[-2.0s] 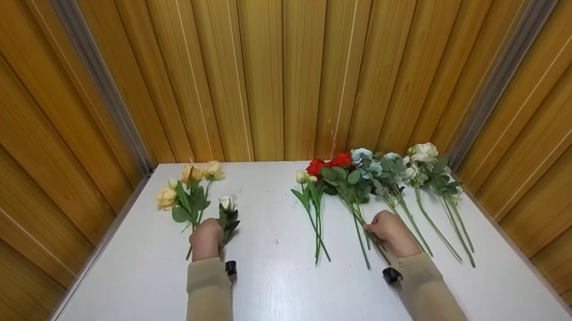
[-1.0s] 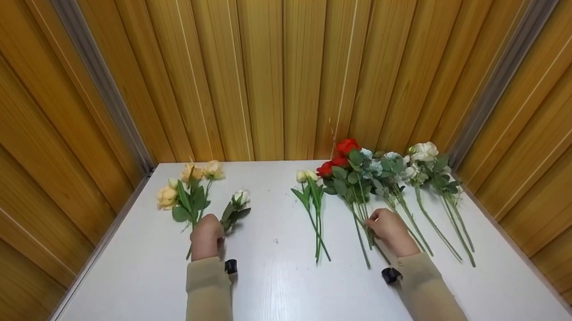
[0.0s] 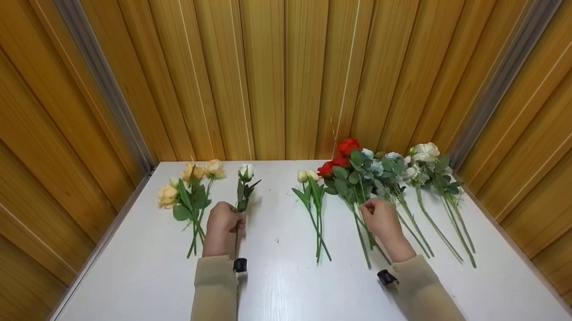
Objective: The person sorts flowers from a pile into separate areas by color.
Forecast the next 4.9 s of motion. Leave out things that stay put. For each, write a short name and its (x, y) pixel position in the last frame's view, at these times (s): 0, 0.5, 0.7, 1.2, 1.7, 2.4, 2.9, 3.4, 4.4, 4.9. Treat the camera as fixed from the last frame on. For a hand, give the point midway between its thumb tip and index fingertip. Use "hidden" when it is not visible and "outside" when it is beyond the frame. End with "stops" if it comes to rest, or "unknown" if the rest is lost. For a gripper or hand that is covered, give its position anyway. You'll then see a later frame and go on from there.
white rose: (241, 205) (288, 192) (300, 189) (353, 183) (400, 183) (445, 193) (450, 204) stops
peach rose with pointed leaves: (196, 197) (196, 197) (196, 197) (196, 197) (196, 197) (196, 197) (199, 193) (202, 190) (259, 190) (277, 177)
left hand: (246, 221) (294, 206) (309, 204) (279, 207) (216, 215) (200, 230) unknown
right hand: (365, 211) (310, 228) (309, 230) (359, 221) (409, 216) (458, 225) (456, 238) (458, 235) (381, 209) (328, 227)

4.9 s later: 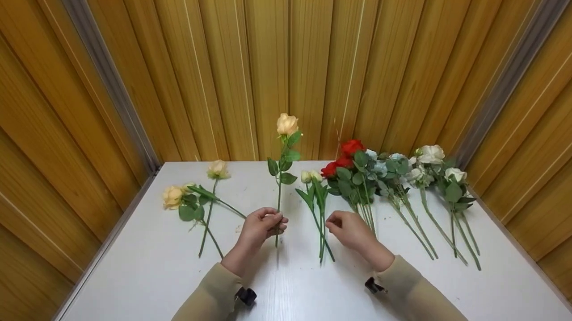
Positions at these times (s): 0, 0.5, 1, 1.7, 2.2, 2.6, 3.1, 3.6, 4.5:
peach rose with pointed leaves: (281, 177) (280, 181) (277, 187) (277, 191) (276, 202) stops
cream tulip: (214, 198) (214, 198) (214, 198) (214, 198) (218, 201) (218, 201) (220, 195) (227, 191) (267, 178)
left hand: (286, 218) (295, 214) (290, 208) (260, 212) (243, 219) (238, 218) (236, 210) (240, 206) (279, 201)
right hand: (331, 228) (296, 241) (293, 242) (290, 231) (285, 238) (280, 243) (281, 245) (281, 241) (281, 222)

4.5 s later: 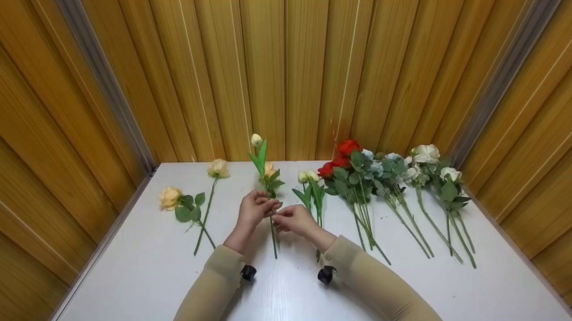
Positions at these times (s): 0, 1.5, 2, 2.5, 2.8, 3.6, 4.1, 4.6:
cream tulip: (264, 178) (309, 210) stops
peach rose with bare stem: (209, 202) (209, 202) (211, 202) (210, 200) (210, 198) (222, 181) (250, 172) (263, 178)
left hand: (276, 202) (210, 227) (206, 235) unknown
right hand: (278, 222) (330, 245) (332, 246) (331, 245) (331, 244) (310, 237) (280, 240) (275, 233)

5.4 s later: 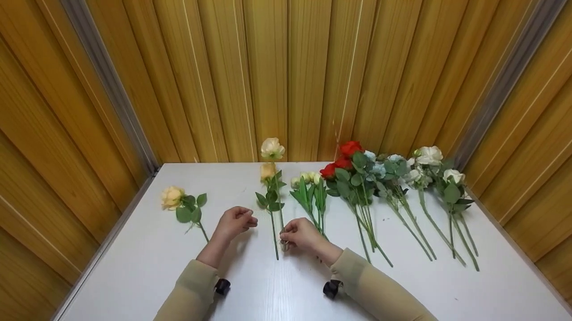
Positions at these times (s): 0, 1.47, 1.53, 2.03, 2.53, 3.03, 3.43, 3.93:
peach rose with bare stem: (279, 193) (281, 207) stops
peach rose with round leaves: (194, 218) (194, 219) (194, 219) (195, 216) (200, 217) (217, 196) (238, 189) hidden
left hand: (257, 216) (208, 230) (206, 232) (207, 229) (211, 225) (229, 208) (250, 205) unknown

